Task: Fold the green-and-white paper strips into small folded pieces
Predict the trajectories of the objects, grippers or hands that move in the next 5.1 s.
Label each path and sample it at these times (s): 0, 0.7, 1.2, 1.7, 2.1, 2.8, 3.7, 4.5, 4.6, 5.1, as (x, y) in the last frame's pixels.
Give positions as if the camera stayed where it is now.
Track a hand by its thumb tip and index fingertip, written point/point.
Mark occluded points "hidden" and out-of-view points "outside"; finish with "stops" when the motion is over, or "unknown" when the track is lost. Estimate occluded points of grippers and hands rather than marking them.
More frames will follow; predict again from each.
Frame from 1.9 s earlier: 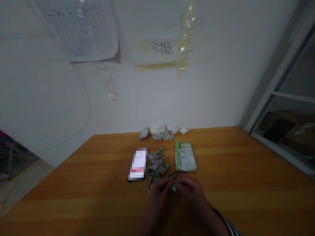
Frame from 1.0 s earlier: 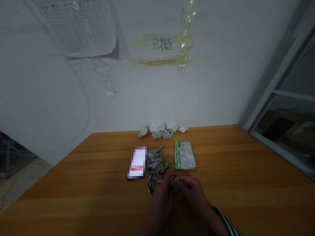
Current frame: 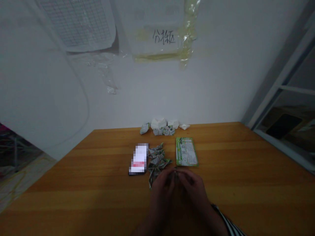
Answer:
small folded green-and-white paper: (176, 174) (178, 178) (181, 176) (177, 176) (176, 177) (176, 177) (177, 176) (178, 178) (180, 177) (176, 182)
left hand: (174, 177)/(176, 171) (173, 176)/(175, 175) (178, 184)/(181, 174) (172, 180)/(178, 175) (173, 178)/(177, 179) (177, 182)/(174, 168) (173, 175)/(175, 180) (174, 172)/(178, 184) (177, 174)/(179, 186) (177, 183)/(178, 188)
right hand: (180, 174)/(176, 173) (184, 172)/(182, 175) (190, 171)/(183, 171) (182, 181)/(176, 176) (179, 180)/(176, 180) (185, 176)/(187, 177) (179, 179)/(180, 180) (184, 174)/(181, 171) (186, 173)/(181, 170) (182, 180)/(175, 176)

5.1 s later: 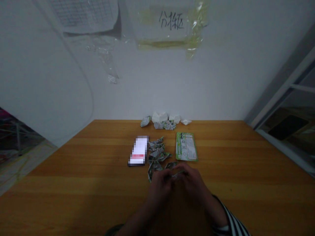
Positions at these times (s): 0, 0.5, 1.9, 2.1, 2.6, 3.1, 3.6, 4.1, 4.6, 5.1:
small folded green-and-white paper: (175, 175) (169, 165) hidden hidden hidden hidden hidden hidden hidden hidden
green-and-white printed paper sheet: (186, 146) (186, 146) (168, 175) (168, 172) (171, 162) (171, 166) (173, 168) (176, 169) stops
left hand: (175, 177)/(176, 181) (170, 169)/(171, 158) (168, 162)/(170, 163) (171, 165)/(172, 165) (168, 163)/(171, 160) (163, 158)/(167, 151) (159, 159)/(172, 155) (172, 167)/(176, 161) (171, 166)/(176, 165) (170, 164)/(174, 156)
right hand: (180, 174)/(174, 169) (190, 160)/(186, 150) (179, 181)/(175, 179) (180, 172)/(180, 172) (181, 167)/(184, 172) (176, 175)/(177, 178) (180, 169)/(178, 172) (181, 169)/(178, 168) (181, 169)/(182, 168) (175, 174)/(175, 173)

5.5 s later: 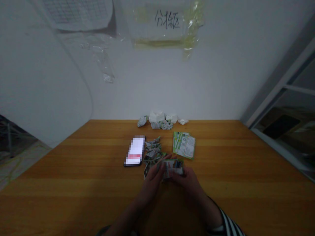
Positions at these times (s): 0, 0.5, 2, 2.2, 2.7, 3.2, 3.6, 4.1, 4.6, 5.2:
left hand: (165, 164)/(170, 155) (171, 175)/(170, 166) (167, 167)/(172, 164) (170, 169)/(173, 163) (167, 166)/(169, 162) (167, 164)/(170, 169) (167, 165)/(169, 171) (166, 165)/(168, 172) (166, 166)/(168, 174) (163, 162)/(165, 168)
right hand: (171, 173)/(170, 172) (179, 166)/(175, 168) (178, 167)/(176, 170) (180, 164)/(179, 168) (181, 164)/(179, 171) (180, 164)/(177, 168) (178, 163)/(178, 171) (176, 166)/(177, 168) (177, 165)/(173, 174) (176, 166)/(173, 175)

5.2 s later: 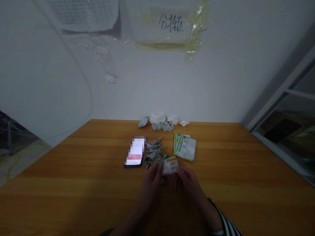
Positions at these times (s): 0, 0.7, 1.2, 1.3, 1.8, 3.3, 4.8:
green-and-white printed paper sheet: (170, 166) (169, 182) (170, 180) (169, 179) (170, 178) (169, 176) (166, 172)
left hand: (164, 164)/(166, 170) (172, 171)/(171, 178) (171, 171)/(173, 178) (170, 170)/(172, 176) (169, 174)/(173, 177) (167, 170)/(168, 177) (164, 163)/(165, 161)
right hand: (177, 168)/(174, 177) (172, 178)/(178, 192) (176, 171)/(171, 168) (176, 171)/(170, 168) (175, 173)/(173, 178) (172, 172)/(172, 174) (175, 173)/(170, 164)

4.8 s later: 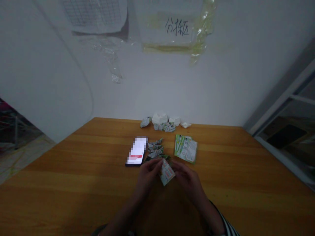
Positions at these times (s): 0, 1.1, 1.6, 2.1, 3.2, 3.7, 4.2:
green-and-white printed paper sheet: (167, 172) (170, 172) (174, 174) (174, 172) (175, 178) (174, 176) (174, 169)
left hand: (165, 164)/(166, 162) (169, 168)/(170, 162) (175, 172)/(168, 174) (171, 169)/(168, 163) (174, 172)/(174, 163) (170, 174)/(170, 160) (172, 172)/(175, 174)
right hand: (175, 174)/(170, 165) (173, 178)/(168, 165) (177, 171)/(174, 174) (175, 170)/(176, 175) (175, 171)/(178, 163) (174, 173)/(175, 159) (176, 171)/(175, 168)

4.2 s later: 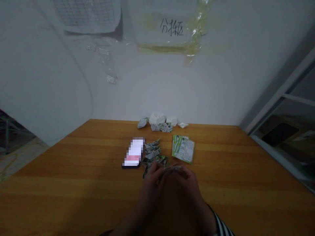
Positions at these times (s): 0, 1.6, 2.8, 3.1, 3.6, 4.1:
green-and-white printed paper sheet: (171, 169) (165, 178) (166, 172) (166, 172) (167, 173) (174, 174)
left hand: (169, 173)/(172, 175) (167, 172)/(170, 182) (170, 171)/(171, 180) (171, 172)/(168, 185) (172, 175)/(170, 179) (169, 173)/(168, 159)
right hand: (173, 172)/(172, 168) (173, 181)/(171, 181) (174, 172)/(174, 171) (175, 172)/(178, 182) (174, 174)/(176, 184) (178, 168)/(180, 180)

